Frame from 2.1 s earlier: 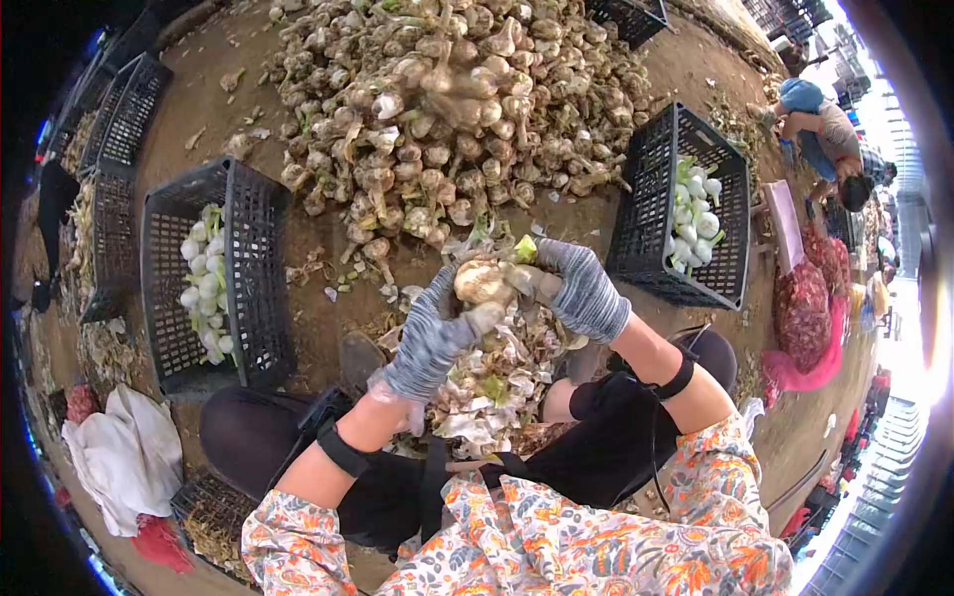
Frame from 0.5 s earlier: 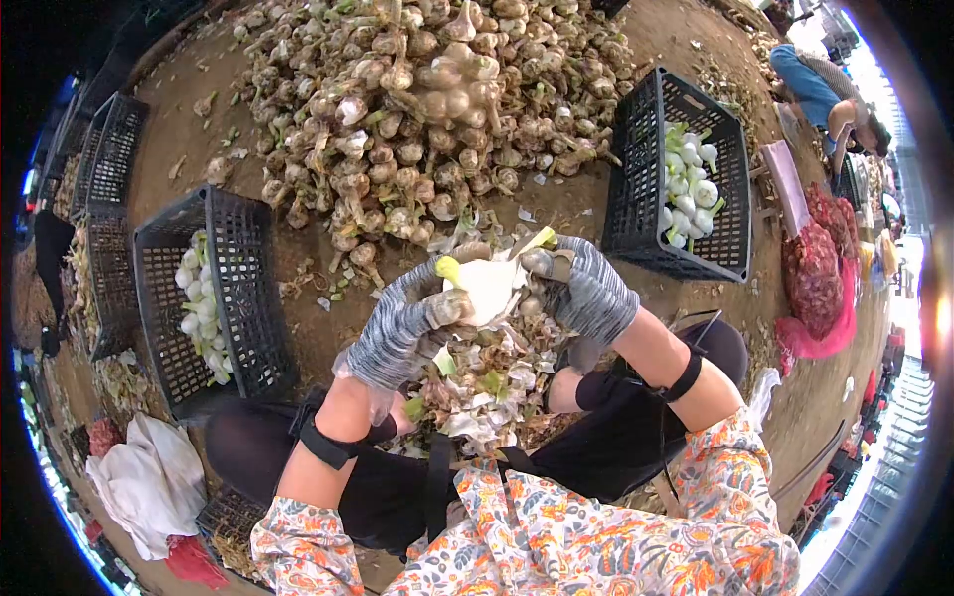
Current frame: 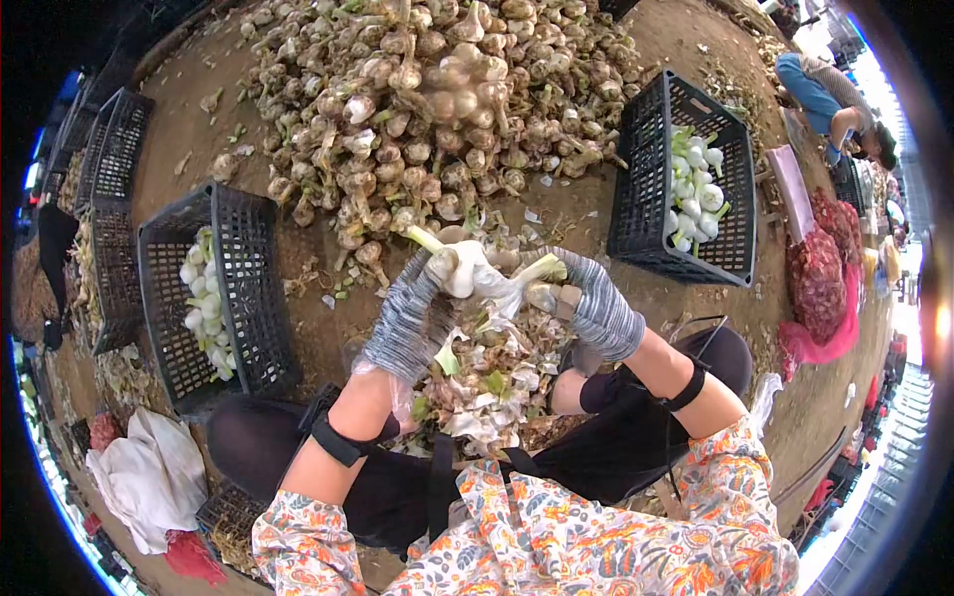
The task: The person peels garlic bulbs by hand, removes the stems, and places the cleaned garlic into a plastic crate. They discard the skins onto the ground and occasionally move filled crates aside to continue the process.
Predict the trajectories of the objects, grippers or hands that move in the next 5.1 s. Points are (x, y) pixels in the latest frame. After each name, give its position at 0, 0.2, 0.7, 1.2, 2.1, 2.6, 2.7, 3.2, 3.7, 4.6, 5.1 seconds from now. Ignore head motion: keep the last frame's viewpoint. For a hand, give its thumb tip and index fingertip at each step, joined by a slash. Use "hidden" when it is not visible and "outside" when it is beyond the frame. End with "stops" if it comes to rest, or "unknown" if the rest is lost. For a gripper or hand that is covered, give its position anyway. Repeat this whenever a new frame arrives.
garlic bulb with green stem: (464, 268) (475, 291) (468, 290) (494, 292) (488, 284) (481, 280) (484, 287) (492, 284) (502, 295) (465, 264) (478, 275)
left hand: (445, 256)/(466, 241) (447, 269)/(476, 258) (438, 267)/(464, 256) (504, 321)/(489, 261) (512, 319)/(479, 240) (456, 254)/(484, 265) (480, 272)/(485, 252) (497, 284)/(478, 246) (484, 291)/(481, 278) (458, 290)/(467, 265) (450, 267)/(457, 271)
right hand: (532, 293)/(519, 277) (539, 314)/(525, 303) (521, 311)/(523, 289) (508, 276)/(509, 256) (519, 278)/(516, 266) (523, 299)/(513, 275) (526, 291)/(513, 268) (540, 284)/(523, 269) (549, 272)/(513, 254) (520, 311)/(526, 270) (553, 235)/(541, 222)

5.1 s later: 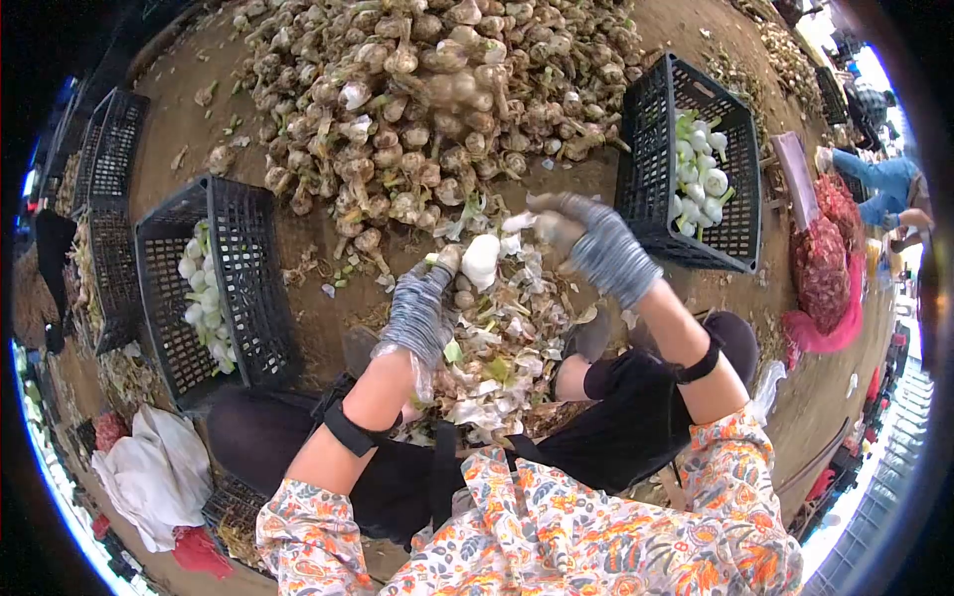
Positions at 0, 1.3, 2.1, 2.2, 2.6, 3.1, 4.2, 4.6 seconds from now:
large garlic bulb with green stem: hidden hidden (470, 245) (471, 242) (466, 264) (497, 268) (458, 252) (465, 266)
left hand: (450, 253)/(457, 257) (425, 263)/(422, 253) (498, 289)/(449, 213) (497, 288)/(449, 215) (426, 220)/(471, 236) (490, 280)/(477, 246) (436, 223)/(434, 224) (438, 240)/(441, 248)
right hand: (556, 219)/(543, 205) (478, 178)/(485, 176) (501, 233)/(503, 221) (504, 233)/(505, 221) (518, 267)/(509, 241) (528, 267)/(510, 247) (510, 254)/(514, 238) (518, 258)/(515, 243)

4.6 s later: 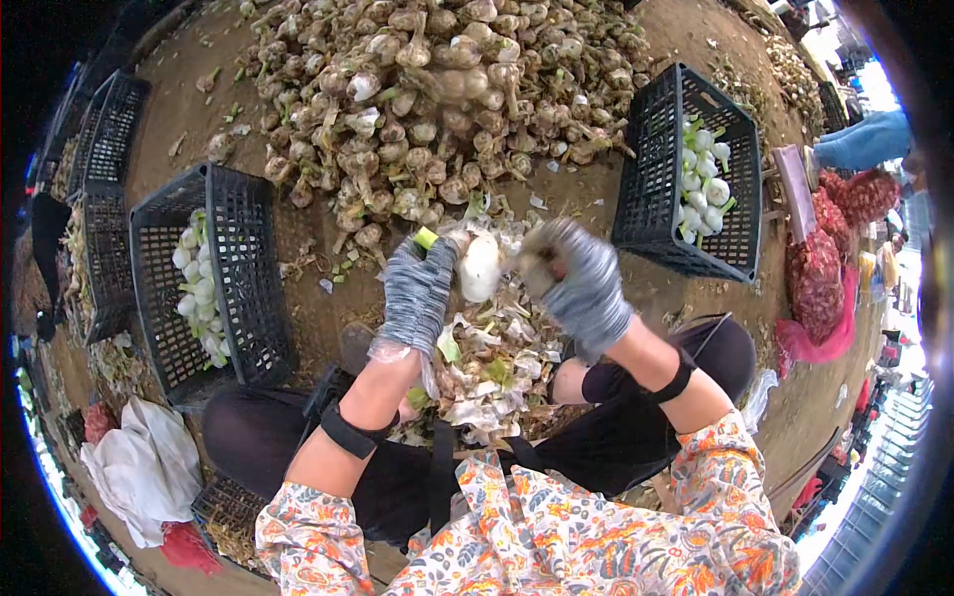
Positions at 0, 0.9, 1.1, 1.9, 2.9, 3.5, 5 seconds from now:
large garlic bulb with green stem: (475, 267) (494, 262) (498, 272) (513, 267) (572, 293) (541, 264) (552, 269)
left hand: (450, 239)/(451, 247) (484, 259)/(466, 256) (477, 262)/(466, 251) (527, 296)/(507, 232) (633, 321)/(608, 264) (608, 292)/(587, 240) (528, 272)/(524, 231)
right hand: (535, 261)/(532, 246) (530, 256)/(536, 237) (571, 222)/(572, 209) (533, 254)/(532, 227) (567, 296)/(565, 269) (535, 283)/(528, 243) (621, 232)/(595, 231)

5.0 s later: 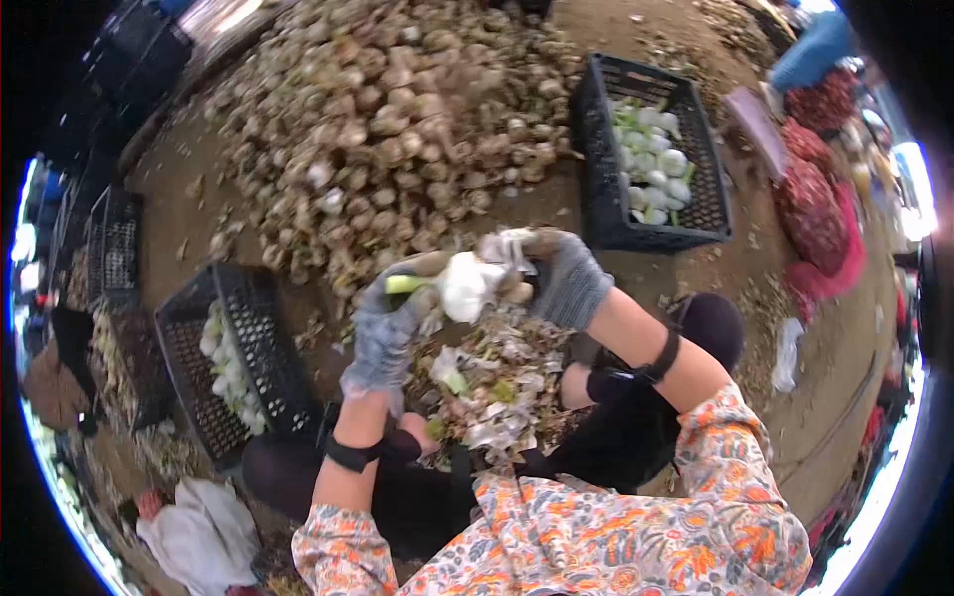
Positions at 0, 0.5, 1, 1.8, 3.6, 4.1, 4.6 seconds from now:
large garlic bulb with green stem: (464, 285) (422, 270) (442, 274) (473, 297) hidden hidden hidden
left hand: (435, 292)/(433, 262) (388, 280)/(410, 265) (409, 280)/(429, 275) (452, 310)/(453, 297) unknown
right hand: (523, 237)/(496, 244) (506, 355)/(507, 338) (500, 246)/(496, 237) (489, 301)/(479, 267) unknown

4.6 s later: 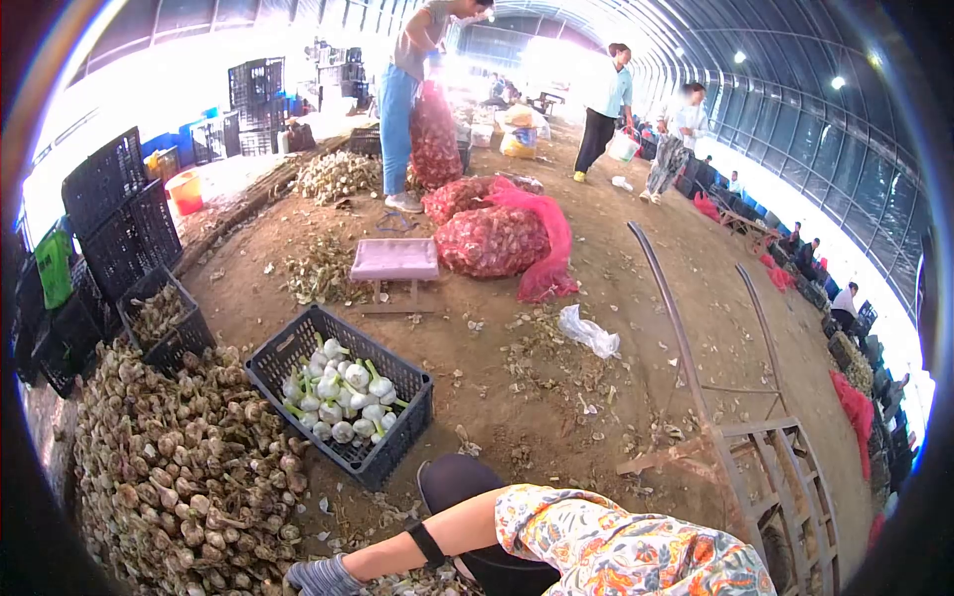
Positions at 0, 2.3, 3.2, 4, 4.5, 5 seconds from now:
left hand: outside/(292, 594) outside/(302, 595) outside outside outside outside
right hand: outside/(304, 595) (308, 593)/(304, 586) (287, 566)/(289, 576) (295, 595)/(298, 590) (292, 562)/(287, 557) (294, 589)/(296, 586)

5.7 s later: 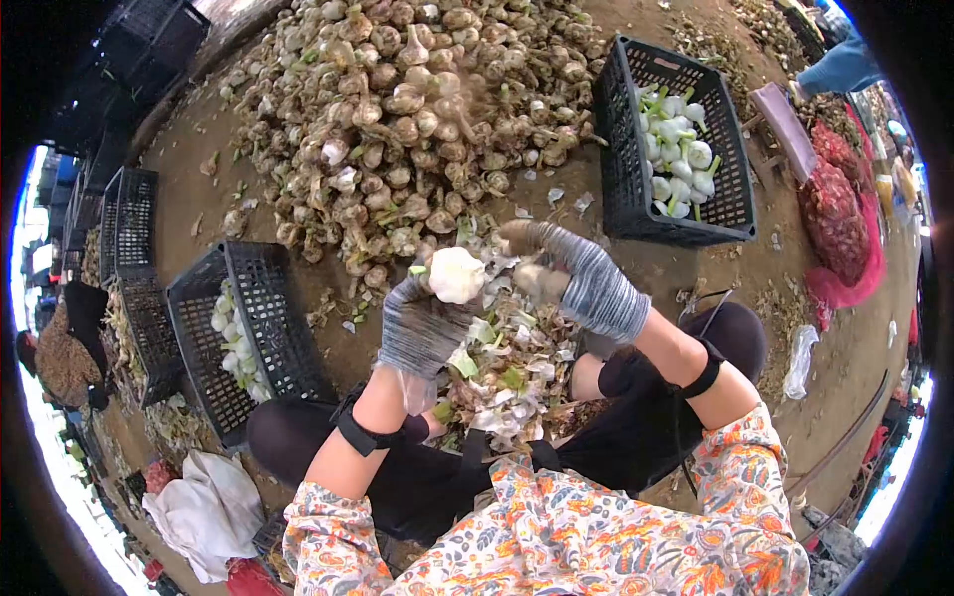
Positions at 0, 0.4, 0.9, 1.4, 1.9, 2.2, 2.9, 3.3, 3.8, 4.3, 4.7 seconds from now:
pinkish garlic bulb with green stem: (455, 276) (457, 296) (212, 298) hidden hidden hidden hidden hidden hidden hidden hidden
garlic bulb with long green stem: hidden hidden hidden hidden (466, 280) (475, 282) (463, 266) (440, 273) (449, 288) (477, 382) (511, 403)
left hand: (419, 278)/(448, 254) (425, 299)/(429, 280) (212, 324)/(220, 304) (339, 286)/(331, 270) (479, 304)/(441, 241) (503, 311)/(471, 243) (445, 266)/(445, 250) (415, 237)/(437, 243) (442, 279)/(427, 254) (452, 391)/(460, 365) (525, 413)/(528, 380)
right hand: (523, 273)/(513, 230) (493, 361)/(491, 351) (434, 237)/(425, 223) (420, 220)/(423, 213) (472, 265)/(480, 255) (481, 270)/(486, 257) (476, 277)/(480, 253) (484, 284)/(485, 279) (482, 300)/(477, 260) (538, 356)/(517, 338) (518, 376)/(509, 337)

